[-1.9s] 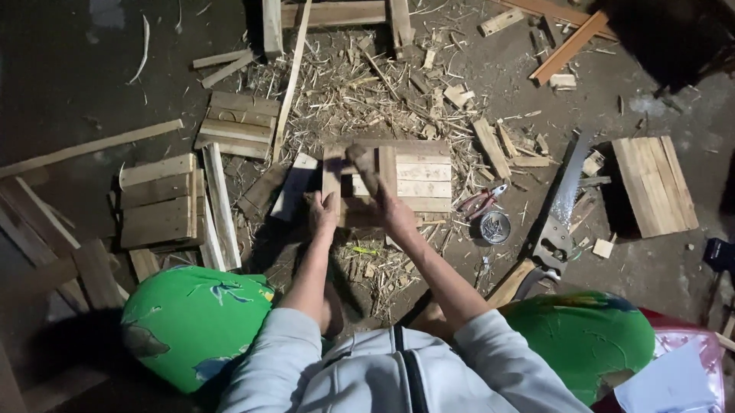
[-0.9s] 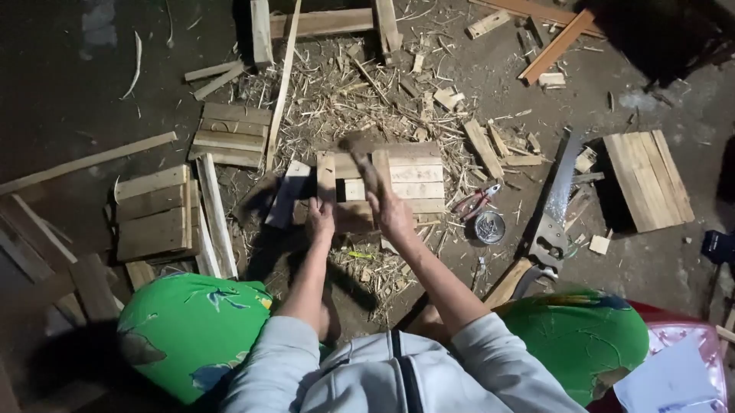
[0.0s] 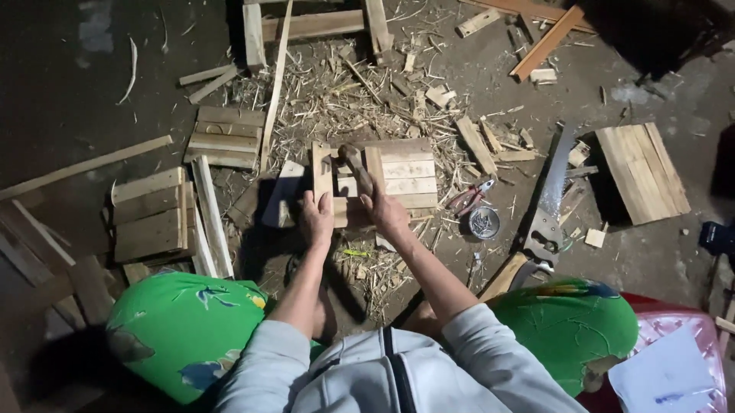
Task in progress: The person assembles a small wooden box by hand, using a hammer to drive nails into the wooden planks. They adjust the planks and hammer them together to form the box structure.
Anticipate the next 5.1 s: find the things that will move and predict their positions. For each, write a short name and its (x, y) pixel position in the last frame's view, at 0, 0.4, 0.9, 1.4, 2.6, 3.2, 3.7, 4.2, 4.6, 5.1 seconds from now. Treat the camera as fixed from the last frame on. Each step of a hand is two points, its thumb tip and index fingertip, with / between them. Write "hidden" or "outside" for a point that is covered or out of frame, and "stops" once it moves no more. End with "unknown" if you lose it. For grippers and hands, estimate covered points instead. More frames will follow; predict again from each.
claw hammer: (370, 190) (392, 173) (404, 178) (397, 201) (384, 208) (378, 217) (378, 216) (382, 215) (383, 217) (378, 211)
narrow wooden slat: (323, 178) (323, 183) (320, 197) (321, 187) (318, 182) (322, 180) (328, 179) (319, 185) (337, 185) (336, 201)
narrow wooden slat: (374, 178) (376, 184) (349, 152) (357, 147) (368, 158) (371, 158) (374, 154) (364, 160) (373, 153) (373, 153)
wide wooden plank: (349, 212) (353, 212) (358, 191) (360, 192) (353, 197) (349, 199) (354, 196) (347, 201) hidden hidden
wide wooden plank: (342, 159) (345, 162) (311, 171) (319, 154) (329, 149) (328, 144) (325, 139) (326, 153) (327, 143) (327, 143)
left hand: (327, 192)/(320, 198) (328, 196)/(319, 200) (341, 202)/(329, 208) (336, 191)/(323, 190) (314, 165)/(305, 165) (316, 161)/(310, 160) (329, 161)/(311, 161) (309, 164)/(299, 162) (330, 169)/(323, 165) (382, 208)/(381, 197)
right hand: (362, 186)/(374, 164) (376, 179)/(388, 159) (384, 182)/(398, 178) (381, 213)/(390, 209) (375, 220)/(385, 213) (363, 225)/(377, 217) (367, 229)/(379, 224) (373, 221)/(384, 213) (362, 223)/(379, 213) (367, 220)/(378, 215)

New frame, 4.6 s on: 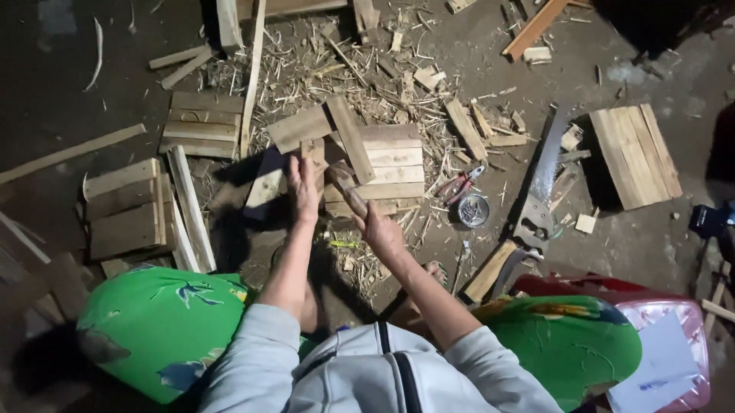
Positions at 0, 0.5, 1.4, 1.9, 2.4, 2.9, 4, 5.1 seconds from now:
claw hammer: (359, 209) (358, 201) (402, 195) (402, 180) (380, 190) (385, 194) (365, 195) (370, 191)
narrow wooden slat: (314, 174) (312, 192) (290, 197) (280, 200) hidden hidden hidden (275, 185)
narrow wooden slat: (350, 140) (350, 140) (349, 140) (333, 133) (307, 150) (307, 157) (296, 185) (302, 186)
wide wooden plank: hidden hidden (326, 182) (347, 181) (351, 170) (354, 160) (324, 154) (326, 153)
wide wooden plank: (300, 128) (300, 128) (305, 132) (298, 157) (308, 194) (322, 203) (325, 211) (330, 211)
left hand: (305, 158)/(298, 154) (359, 198)/(358, 187) (294, 136)/(277, 118) (291, 154)/(288, 156) (310, 196)/(304, 201) (291, 173)/(275, 178) (299, 191)/(284, 197) (274, 208)/(267, 206)
right hand: (338, 215)/(356, 204) (347, 210)/(358, 205) (392, 196)/(397, 204) (388, 185)/(394, 190) (370, 199)/(383, 201) (376, 203)/(389, 207) (352, 206)/(364, 201) (365, 196)/(374, 193)

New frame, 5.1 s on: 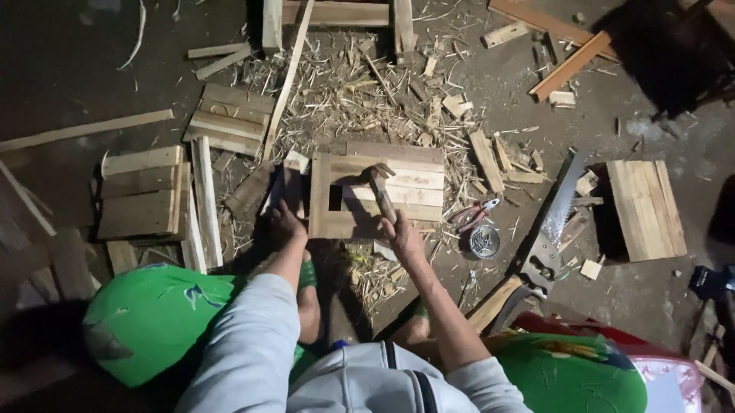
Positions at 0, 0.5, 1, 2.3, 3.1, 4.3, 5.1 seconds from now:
claw hammer: (388, 211) (387, 211) (388, 212) (381, 204) (381, 205) (422, 208) (417, 197)
narrow wooden slat: (293, 190) (282, 174) (283, 182) stops
narrow wooden slat: (319, 195) (319, 195) (320, 194) (327, 189) (321, 188) (336, 175) (337, 118)
wide wooden plank: (350, 168) (350, 168) (351, 170) (357, 167) (353, 165) (386, 193) (341, 183)
wide wooden plank: (346, 225) (346, 225) (348, 225) (352, 222) (349, 224) (343, 209) (331, 152)
left hand: (287, 212)/(280, 210) (292, 195)/(271, 180) (331, 205)/(309, 205) (333, 203)/(313, 200) (327, 193)/(309, 192) (351, 187)/(358, 176) (309, 179)/(296, 155)
right hand: (383, 215)/(391, 213) (383, 219)/(390, 218) (379, 223)/(387, 221) (369, 210)/(383, 208) (380, 212)/(391, 212) (409, 205)/(414, 207) (404, 197)/(409, 202)

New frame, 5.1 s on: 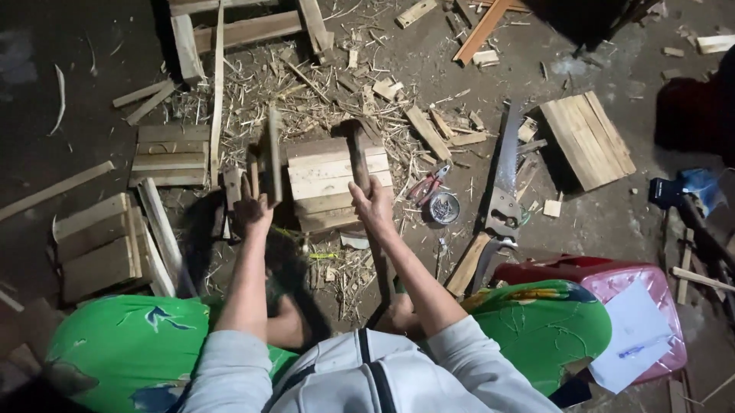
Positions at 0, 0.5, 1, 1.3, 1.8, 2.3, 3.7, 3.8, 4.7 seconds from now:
claw hammer: (363, 181) (346, 197) (333, 201) (332, 185) (332, 185) (330, 191) (361, 186) (362, 185) (363, 192)
narrow wooden slat: (272, 128) (295, 168) (292, 173) (300, 174) (301, 174) (298, 174) (289, 174) (289, 174) (295, 177)
wide wooden plank: (288, 188) (268, 189) (278, 205) (277, 203) (279, 206) (275, 203) (214, 209) (205, 214) (201, 220)
wide wooden plank: (273, 161) (329, 194) (329, 188) (335, 192) (335, 191) (331, 185) (328, 193) (328, 193) (336, 194)
left hand: (262, 193)/(243, 173) (287, 202)/(249, 191) (286, 204)/(272, 209) (292, 205)/(287, 208) (286, 205)/(274, 206) (281, 203)/(272, 205) (233, 206)/(214, 206) (239, 203)/(235, 204) (278, 183)/(258, 175)
right hand: (350, 185)/(357, 188) (336, 202)/(348, 196) (325, 209)/(336, 205) (321, 196)/(331, 190) (320, 196)/(335, 192) (318, 201)/(334, 202) (353, 189)/(362, 198) (353, 190)/(362, 200) (357, 197)/(365, 204)

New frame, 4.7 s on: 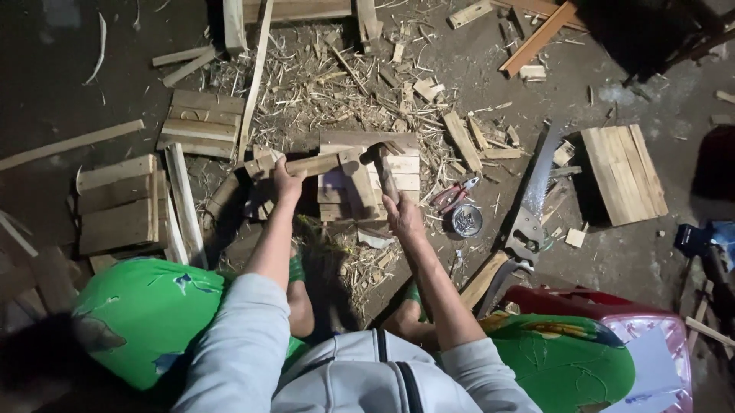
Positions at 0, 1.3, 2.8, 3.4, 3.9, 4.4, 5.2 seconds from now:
claw hammer: (389, 190) (401, 177) (363, 204) (357, 197) (353, 198) (363, 190) (355, 196)
narrow wooden slat: (322, 164) (300, 165) (331, 182) (327, 176) stops
wide wooden plank: (359, 187) (355, 161) (288, 158) (289, 153) (290, 151) (292, 152) (292, 146)
left hand: (303, 167)/(284, 156) (279, 167)/(281, 165) (307, 122)/(264, 125) (285, 128)/(271, 131) (286, 125)/(272, 129) (288, 120)/(270, 124) (294, 120)/(278, 120)
right hand: (383, 195)/(389, 204) (390, 185)/(397, 185) (347, 216)/(363, 211) (344, 206)/(357, 205) (342, 207)/(355, 203) (352, 200)/(365, 197) (348, 208)/(363, 196)

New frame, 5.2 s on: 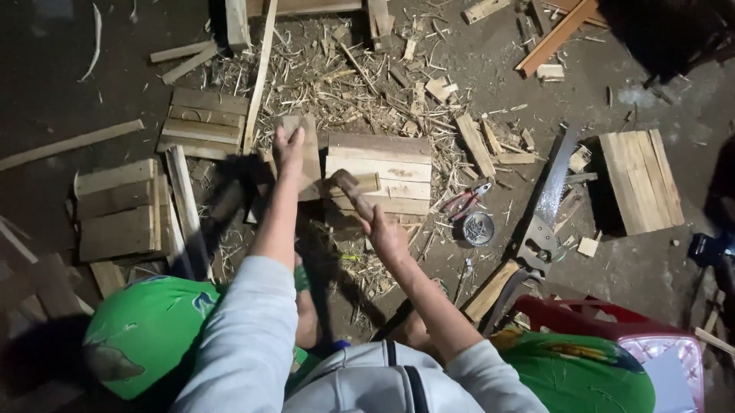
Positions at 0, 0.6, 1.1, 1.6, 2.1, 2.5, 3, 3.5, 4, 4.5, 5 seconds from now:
claw hammer: (365, 211) (367, 211) (401, 199) (446, 208) (441, 238) (441, 243) (441, 243) (441, 243) (441, 243) (440, 240) (438, 237)
narrow wooden slat: (340, 186) (340, 189) (334, 191) (334, 191) (334, 191) (334, 191) (321, 189) (274, 173) (287, 166) stops
wide wooden plank: (300, 157) (305, 151) (264, 152) (282, 160) (276, 164) (253, 185) (259, 210) (268, 189) (279, 189) (263, 183) (256, 189)
left hand: (302, 130)/(285, 128) (305, 122)/(285, 124) (229, 124)/(252, 123) (247, 125)/(287, 107) (238, 144)/(269, 131) (217, 174)/(238, 157) (241, 186)/(229, 194) (283, 190)/(254, 181) (292, 193)/(256, 184) (282, 181)/(269, 172) (303, 208)/(288, 193)
right hand: (358, 224)/(373, 210) (359, 217)/(373, 210) (389, 209)/(402, 207) (437, 217)/(450, 214) (436, 245)/(450, 238) (395, 207)/(401, 190) (350, 218)/(353, 199) (303, 219)/(310, 198) (330, 219)/(323, 212) (415, 205)/(412, 202) (432, 248)/(447, 237)

